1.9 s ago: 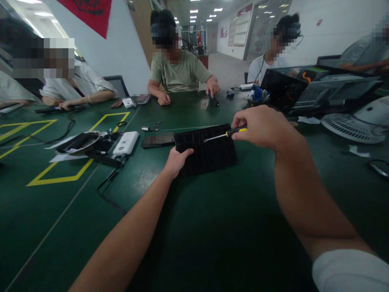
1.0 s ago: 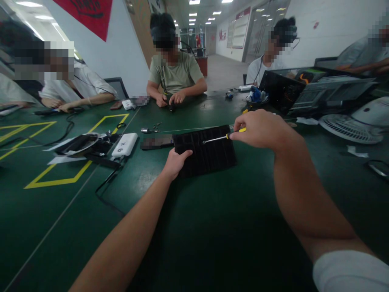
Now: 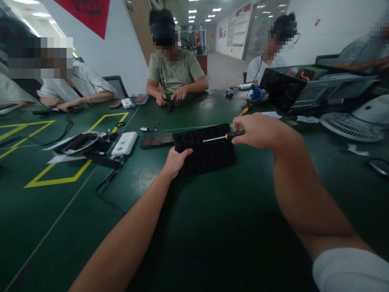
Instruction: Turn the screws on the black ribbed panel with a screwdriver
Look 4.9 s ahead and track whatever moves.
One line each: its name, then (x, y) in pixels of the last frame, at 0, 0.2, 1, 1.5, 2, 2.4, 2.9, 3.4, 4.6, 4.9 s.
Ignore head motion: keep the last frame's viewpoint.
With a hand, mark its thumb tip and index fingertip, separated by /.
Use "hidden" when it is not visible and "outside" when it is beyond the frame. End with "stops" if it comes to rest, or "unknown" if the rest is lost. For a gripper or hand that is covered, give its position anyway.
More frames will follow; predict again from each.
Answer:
right hand: (234, 141)/(235, 135) (233, 141)/(235, 135) (232, 139)/(237, 137) (231, 138)/(237, 138) (236, 141)/(236, 135) (235, 141)/(236, 136) (233, 140)/(236, 137) (230, 134)/(237, 137) (231, 140)/(236, 136) (233, 140)/(237, 136)

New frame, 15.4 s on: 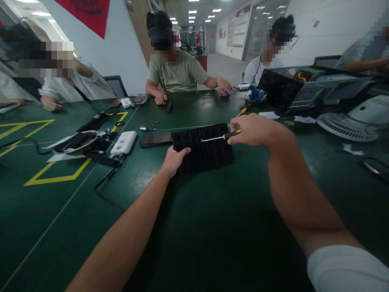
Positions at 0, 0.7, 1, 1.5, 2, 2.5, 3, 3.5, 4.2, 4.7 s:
black and yellow screwdriver: (226, 136) (226, 135) (226, 136) (226, 137) (226, 137) (228, 135) (235, 122) (239, 136) (242, 129) (240, 125)
right hand: (229, 142)/(233, 136) (229, 138)/(233, 133) (228, 138)/(235, 137) (225, 136)/(234, 140) (232, 141)/(233, 138) (229, 135)/(235, 140) (232, 129)/(235, 129) (236, 140)/(238, 142) (236, 134)/(240, 133) (245, 131)/(242, 126)

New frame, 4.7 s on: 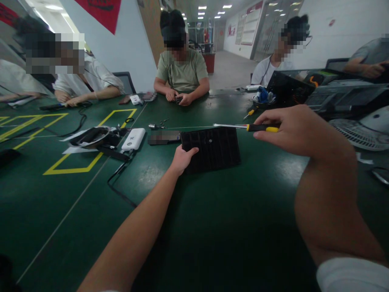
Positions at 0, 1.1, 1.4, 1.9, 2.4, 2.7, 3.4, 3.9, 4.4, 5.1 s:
black and yellow screwdriver: (249, 127) (240, 140) (241, 139) (238, 141) stops
right hand: (255, 134)/(252, 129) (240, 146)/(242, 145) (242, 143)/(243, 142) (240, 143)/(239, 143) (239, 144)/(239, 145) (238, 144)/(238, 145) (241, 145)/(239, 142) (239, 140)/(239, 141) (240, 143)/(242, 139) (238, 142)/(241, 143)

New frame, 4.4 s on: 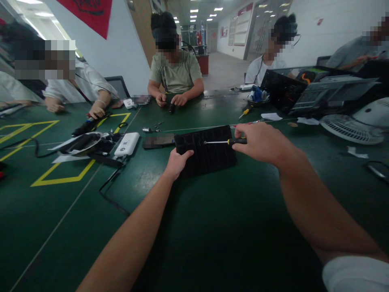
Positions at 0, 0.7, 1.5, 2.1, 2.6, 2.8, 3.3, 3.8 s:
black and yellow screwdriver: (230, 141) (229, 142) (273, 127) (285, 139) (285, 139) (285, 139) (285, 139) hidden
black ribbed panel: (206, 151) (206, 151) (206, 151) (209, 151) (228, 144) (229, 143) (255, 132) (272, 127)
left hand: (194, 152)/(190, 148) (194, 151)/(190, 148) (195, 151)/(191, 148) (196, 151)/(194, 147) (217, 163)/(216, 154) (213, 161)/(212, 152) (205, 157)/(204, 154) (206, 159)/(205, 156)
right hand: (235, 144)/(237, 140) (233, 143)/(236, 143) (273, 128)/(276, 129) (258, 141)/(262, 135) (221, 169)/(226, 148) (226, 169)/(232, 151) (263, 147)/(265, 141) (272, 145)/(273, 147)

